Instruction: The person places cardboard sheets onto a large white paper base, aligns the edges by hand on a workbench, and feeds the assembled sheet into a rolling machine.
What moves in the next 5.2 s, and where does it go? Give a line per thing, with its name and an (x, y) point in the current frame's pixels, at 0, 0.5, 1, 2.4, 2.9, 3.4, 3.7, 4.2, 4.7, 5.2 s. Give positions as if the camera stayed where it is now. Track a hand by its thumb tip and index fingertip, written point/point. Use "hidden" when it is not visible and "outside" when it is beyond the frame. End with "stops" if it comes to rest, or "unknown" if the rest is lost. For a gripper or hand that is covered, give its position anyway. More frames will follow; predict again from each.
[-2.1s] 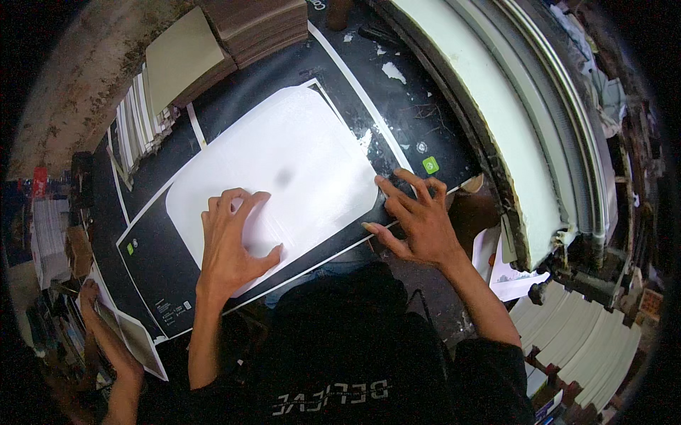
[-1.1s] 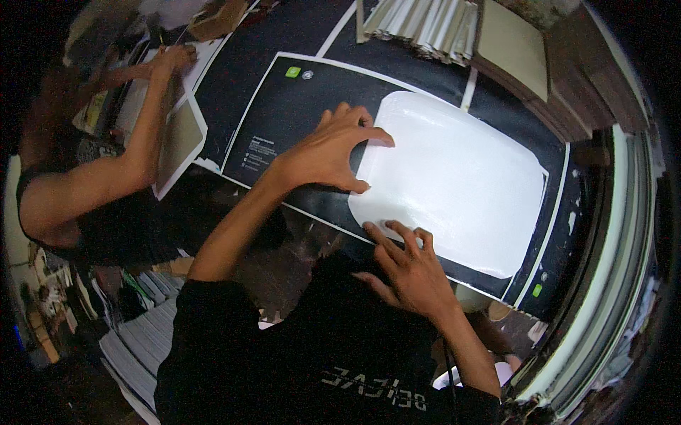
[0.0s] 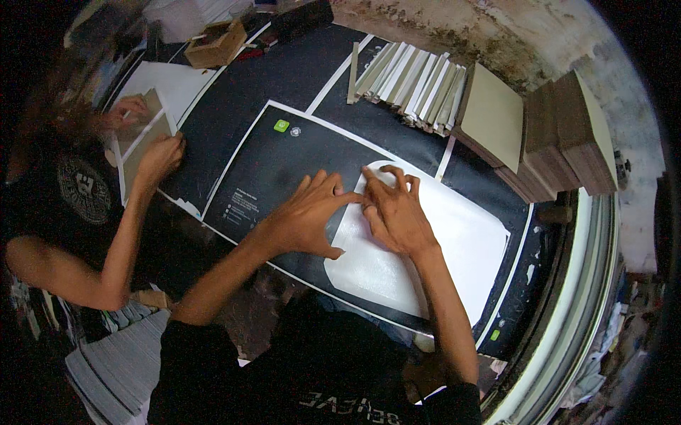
grey cardboard sheet: (492, 115) (492, 115) (492, 115) (415, 201) (399, 235) stops
left hand: (335, 254)/(359, 200) (386, 255)/(425, 214) (407, 259)/(459, 226) (397, 224)/(380, 184) (371, 273)/(362, 206) (367, 276)/(357, 208) (366, 276)/(354, 209) (364, 277)/(356, 213) (368, 276)/(359, 210) (422, 245)/(435, 206)
right hand: (371, 210)/(368, 169) (458, 246)/(479, 208) (492, 254)/(506, 229) (454, 260)/(456, 246) (412, 274)/(420, 275) (411, 273)/(419, 271) (411, 273)/(419, 273) stops

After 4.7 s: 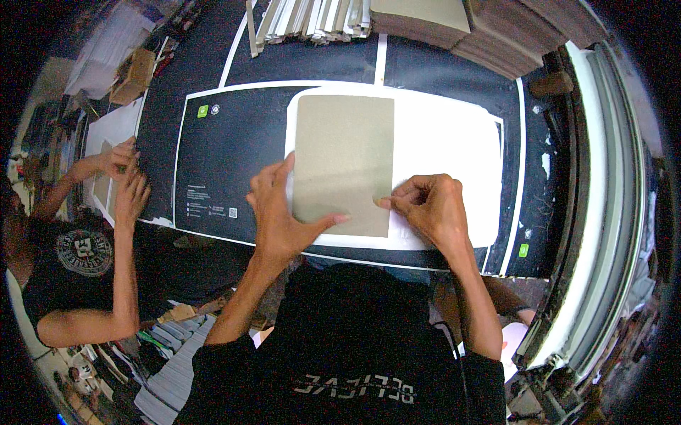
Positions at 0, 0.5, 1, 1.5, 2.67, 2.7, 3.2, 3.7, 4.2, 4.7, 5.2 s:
grey cardboard sheet: (420, 13) (420, 13) (420, 13) (420, 13) outside outside (498, 88) (450, 169) (447, 174) stops
left hand: (339, 220)/(294, 155) (388, 164)/(385, 115) (388, 161)/(386, 116) (389, 163)/(385, 117) (379, 173)/(365, 126) (379, 173)/(365, 126) (434, 161)/(434, 143) (408, 215)/(406, 151) (407, 228)/(409, 160) (408, 228)/(411, 151) (406, 228)/(426, 143)
right hand: (386, 198)/(399, 201) (387, 197)/(401, 203) (388, 197)/(403, 201) (392, 198)/(401, 203) (421, 35)/(419, 4) (420, 31)/(420, 2) (515, 196)/(534, 190) (481, 215)/(493, 205) (480, 217)/(490, 210) stops

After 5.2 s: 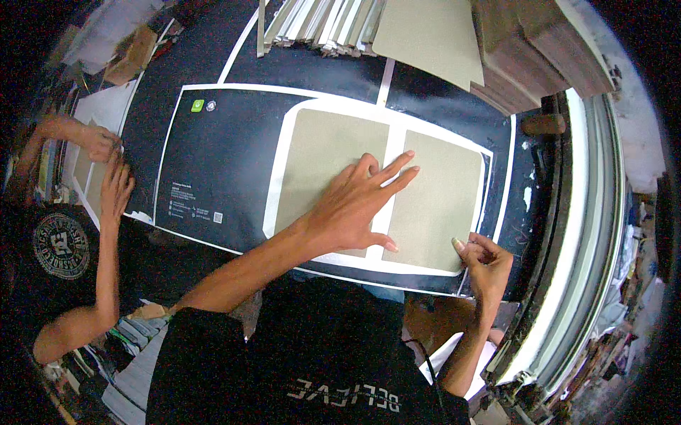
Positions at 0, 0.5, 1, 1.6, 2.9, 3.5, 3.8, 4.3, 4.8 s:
narrow cardboard spine strip: (261, 28) (261, 28) (261, 28) (258, 30) (464, 211) (435, 205) (415, 196) (382, 193) (382, 193)
left hand: (389, 249)/(418, 169) (388, 250)/(417, 165) (387, 239)/(415, 167) (257, 42)/(242, 48) (245, 10)/outside (240, 43)/(213, 31) (343, 150)/(348, 121) (387, 192)/(393, 144) (389, 201)/(398, 151)
right hand: (458, 244)/(469, 238) (458, 243)/(473, 236) (420, 239)/(457, 173) (416, 239)/(449, 175) (443, 235)/(434, 234) (417, 243)/(416, 233) (397, 240)/(397, 233) (379, 235)/(380, 234) (382, 231)/(380, 232)

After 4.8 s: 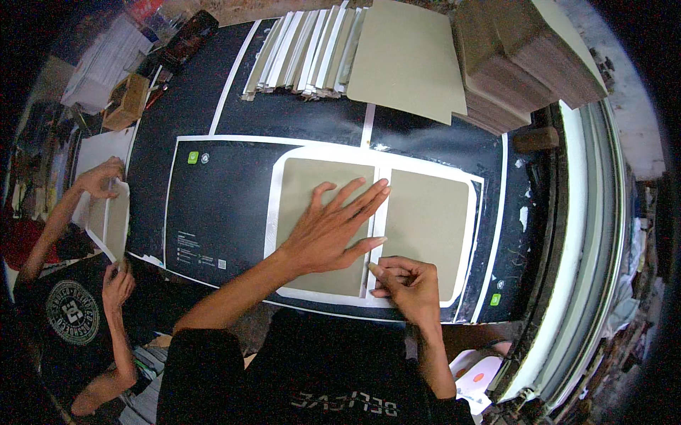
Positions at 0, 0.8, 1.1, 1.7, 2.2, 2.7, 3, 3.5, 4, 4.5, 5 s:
left hand: (379, 240)/(386, 190) (377, 241)/(387, 188) (379, 242)/(385, 188) (379, 242)/(389, 188) (360, 230)/(361, 186) (359, 235)/(365, 193) (361, 234)/(366, 189) (361, 234)/(364, 190) (374, 287)/(373, 203) (371, 288)/(370, 205) (372, 232)/(377, 201)
right hand: (375, 268)/(374, 267) (389, 273)/(394, 271) (379, 278)/(392, 279) (372, 281)/(393, 277) (382, 236)/(395, 198) (367, 243)/(377, 199) (374, 244)/(395, 174) (375, 245)/(393, 161) (375, 243)/(393, 161) (373, 243)/(392, 170) (461, 210)/(477, 190)

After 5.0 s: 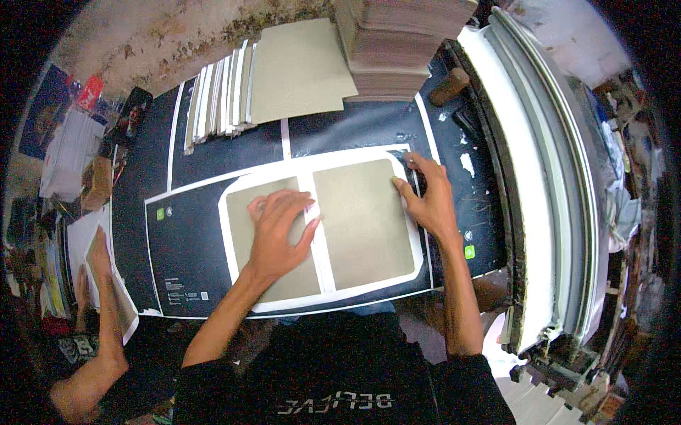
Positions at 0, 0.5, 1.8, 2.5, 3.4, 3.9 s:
left hand: (319, 228)/(314, 200) (381, 180)/(389, 147) (380, 178)/(385, 133) (381, 193)/(382, 160) (385, 165)/(402, 134) (383, 159)/(402, 132)
right hand: (398, 181)/(408, 158) (399, 179)/(401, 157) (383, 186)/(385, 181) (401, 171)/(383, 120) (401, 167)/(400, 158) (400, 166)/(400, 159)

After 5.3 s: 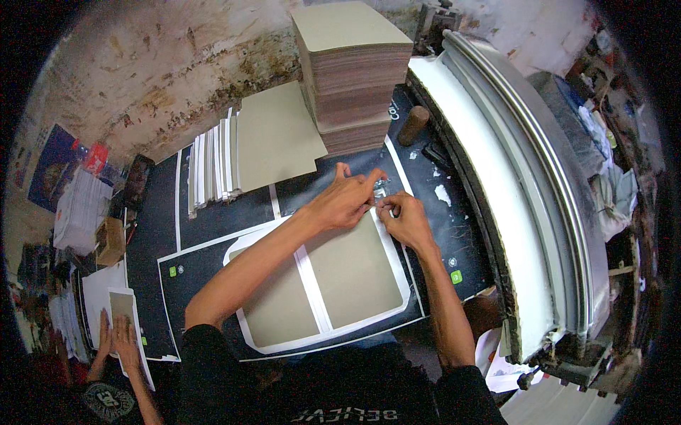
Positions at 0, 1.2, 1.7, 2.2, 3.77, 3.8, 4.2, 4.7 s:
left hand: (365, 206)/(383, 180) (352, 297)/(344, 233) (245, 257)/(221, 245) (260, 264)/(232, 245) (239, 250)/(235, 247) (239, 251)/(235, 248) stops
right hand: (381, 210)/(381, 207) (361, 244)/(376, 188) (333, 266)/(322, 243) (273, 279)/(270, 275) (249, 238)/(255, 235) (248, 238)/(255, 235) (243, 240)/(243, 232) (241, 250)/(236, 242)

